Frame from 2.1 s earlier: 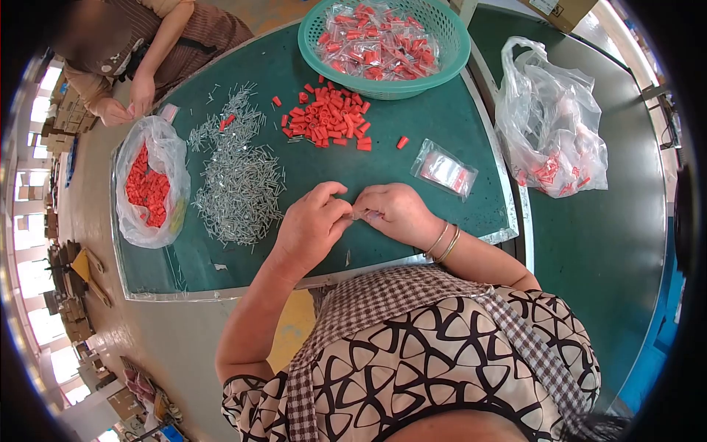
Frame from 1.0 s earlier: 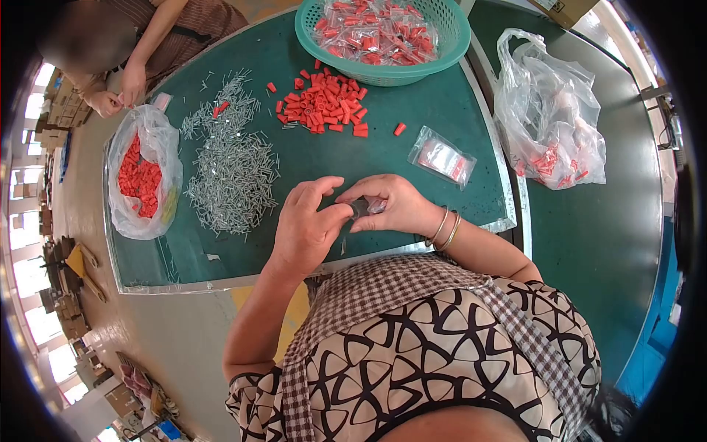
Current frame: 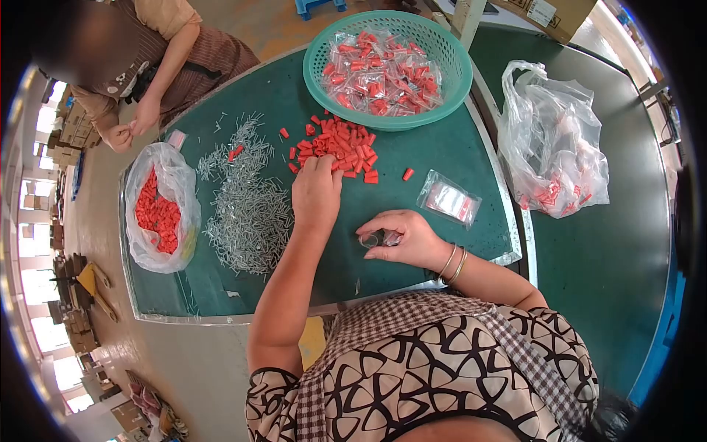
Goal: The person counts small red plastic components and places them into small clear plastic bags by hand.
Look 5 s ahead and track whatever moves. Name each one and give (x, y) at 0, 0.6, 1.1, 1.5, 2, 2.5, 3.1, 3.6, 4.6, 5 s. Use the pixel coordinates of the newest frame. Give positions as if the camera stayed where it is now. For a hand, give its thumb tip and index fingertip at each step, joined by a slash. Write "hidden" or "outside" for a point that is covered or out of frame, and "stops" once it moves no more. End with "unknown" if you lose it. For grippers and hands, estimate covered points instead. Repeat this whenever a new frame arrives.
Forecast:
red plastic cap: hidden (343, 200) (343, 200) (343, 200) (357, 217) (371, 235) hidden hidden hidden hidden
left hand: (339, 171)/(330, 159) (357, 235)/(367, 220) (350, 226)/(353, 216) (366, 240)/(371, 231) (311, 208)/(308, 199) (354, 234)/(359, 221) (333, 222)/(339, 213) (296, 176)/(297, 174) (363, 236)/(362, 227) (269, 191)/(266, 187)
right hand: (368, 256)/(361, 234) (369, 245)/(364, 215) (371, 247)/(366, 220) stops

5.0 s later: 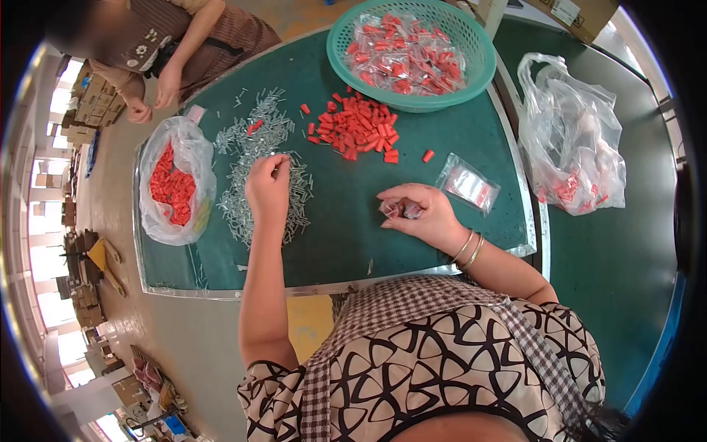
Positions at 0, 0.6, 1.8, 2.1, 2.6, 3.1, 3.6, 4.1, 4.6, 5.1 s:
small clear zip bag: (392, 208) (395, 205) (374, 192) (387, 208) (383, 212) (383, 212) (385, 208) (376, 96) hidden hidden
bunch of empty clear zip bags: (412, 209) (414, 207) (415, 208) (420, 205) (413, 210) (416, 207) (414, 203) (439, 175) (423, 182) (417, 188)
left hand: (287, 164)/(285, 160) (287, 152)/(286, 150) (360, 201)/(363, 190) (378, 211)/(381, 197) (375, 214)/(374, 206) (374, 211)/(371, 205) (379, 208)/(376, 204) (354, 109)/(353, 98) (394, 196)/(391, 182) (381, 196)/(379, 193)
right hand: (387, 227)/(381, 200) (386, 225)/(382, 197) (391, 216)/(389, 185) (393, 205)/(394, 202) (389, 215)/(387, 211) (393, 210)/(392, 207) (391, 209)/(391, 207) (420, 175)/(406, 170) (414, 190)/(390, 160) (411, 189)/(404, 181)

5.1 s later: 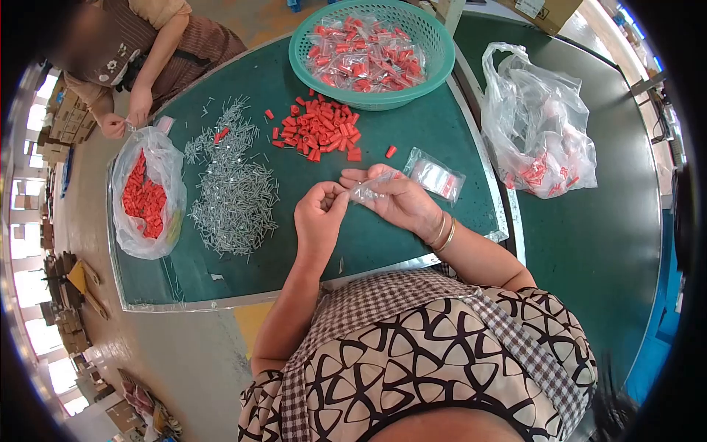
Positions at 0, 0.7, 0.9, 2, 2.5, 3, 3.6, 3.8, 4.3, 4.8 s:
small clear zip bag: (362, 192) (331, 184) (324, 182) (333, 202) (335, 198) (334, 197) (333, 180) (336, 186) (333, 210) (336, 205)
bunch of empty clear zip bags: (380, 182) (398, 183) (383, 181) (365, 188) (367, 188) (367, 188) (364, 195) (363, 195) (358, 212) (361, 201)
left hand: (346, 194)/(344, 191) (309, 195)/(313, 192) (303, 197)/(307, 194) (326, 197)/(326, 195) (329, 196)/(328, 195) (325, 194)/(324, 193) (335, 196)/(329, 196) (328, 196)/(323, 196) (325, 204)/(324, 206) (321, 210)/(322, 207)
right hand: (374, 184)/(367, 176) (388, 174)/(402, 182) (360, 177)/(367, 188) (336, 193)/(340, 199) (339, 198)/(343, 201) (340, 194)/(337, 201) (342, 200)/(348, 197) (345, 195)/(350, 191) (340, 227)/(323, 195) (335, 226)/(331, 199)

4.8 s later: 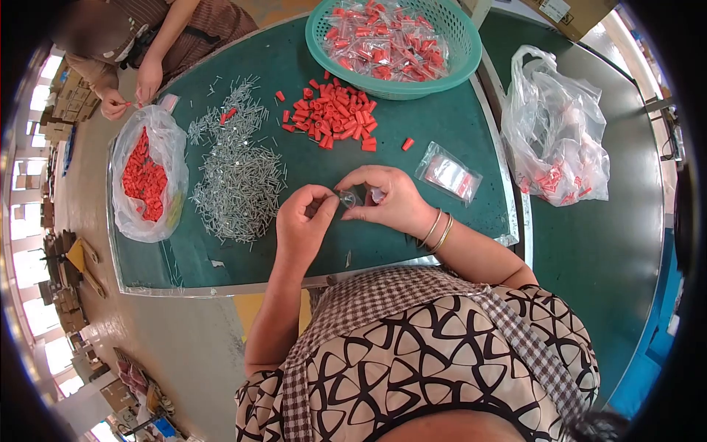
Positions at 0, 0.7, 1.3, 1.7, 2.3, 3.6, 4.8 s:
left hand: (333, 202)/(333, 199) (342, 220)/(352, 212) (309, 200)/(311, 190) (285, 173)/(280, 172) (297, 134)/(294, 130) (313, 141)/(310, 137) (321, 154)/(314, 145)
right hand: (347, 220)/(345, 190) (351, 236)/(335, 205) (351, 229)/(343, 202) (351, 230)/(341, 205) (350, 232)/(342, 205) (349, 226)/(342, 198) (351, 225)/(347, 195)

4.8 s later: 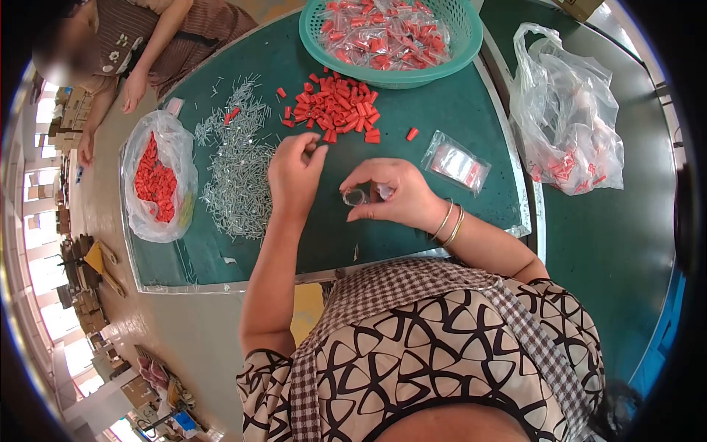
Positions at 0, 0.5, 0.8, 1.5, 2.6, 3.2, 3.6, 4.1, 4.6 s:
small clear zip bag: (356, 197) (357, 185) (356, 178) (356, 181) (371, 172) (361, 175) (355, 180) (357, 177) (353, 182)
bunch of empty clear zip bags: (383, 191) (382, 180) (381, 174) (382, 178) (394, 168) (387, 174) (389, 172) (394, 166) (386, 168)
red plastic cap: (330, 137) (321, 142) (325, 162) (344, 162) (370, 173) hidden hidden hidden hidden
left hand: (323, 149)/(315, 141) (318, 146)/(314, 133) (318, 175)/(315, 163) (335, 169)/(335, 157) (359, 177)/(363, 167) (345, 181)/(346, 174) (344, 181)/(341, 172) stops
right hand: (353, 220)/(347, 191) (353, 207)/(348, 178) (351, 200)/(348, 172) (353, 204)/(349, 176) (362, 192)/(358, 165) (357, 187)/(354, 168) (360, 179)/(358, 173) (363, 173)/(361, 171) (357, 179)/(357, 177)

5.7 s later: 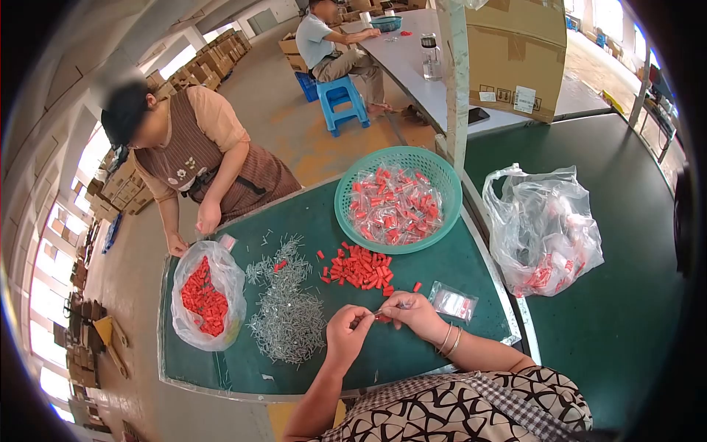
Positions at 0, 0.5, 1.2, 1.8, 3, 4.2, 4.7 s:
small clear zip bag: hidden hidden (388, 306) (366, 306) (372, 320) (372, 317) (375, 325)
bunch of empty clear zip bags: (404, 305) (404, 295) (399, 303) (406, 306) (396, 312) stops
left hand: (371, 316)/(369, 316) (360, 253)/(358, 241) (382, 312)/(377, 307) (365, 309)/(355, 294) (365, 320)/(361, 297) (366, 322)/(364, 305) (370, 322)/(372, 320)
right hand: (385, 311)/(380, 313) (397, 299)/(382, 285) (391, 306)/(374, 290) (399, 294)/(398, 303) (375, 322)/(376, 320) (377, 321)/(377, 321) (376, 323)/(384, 328)

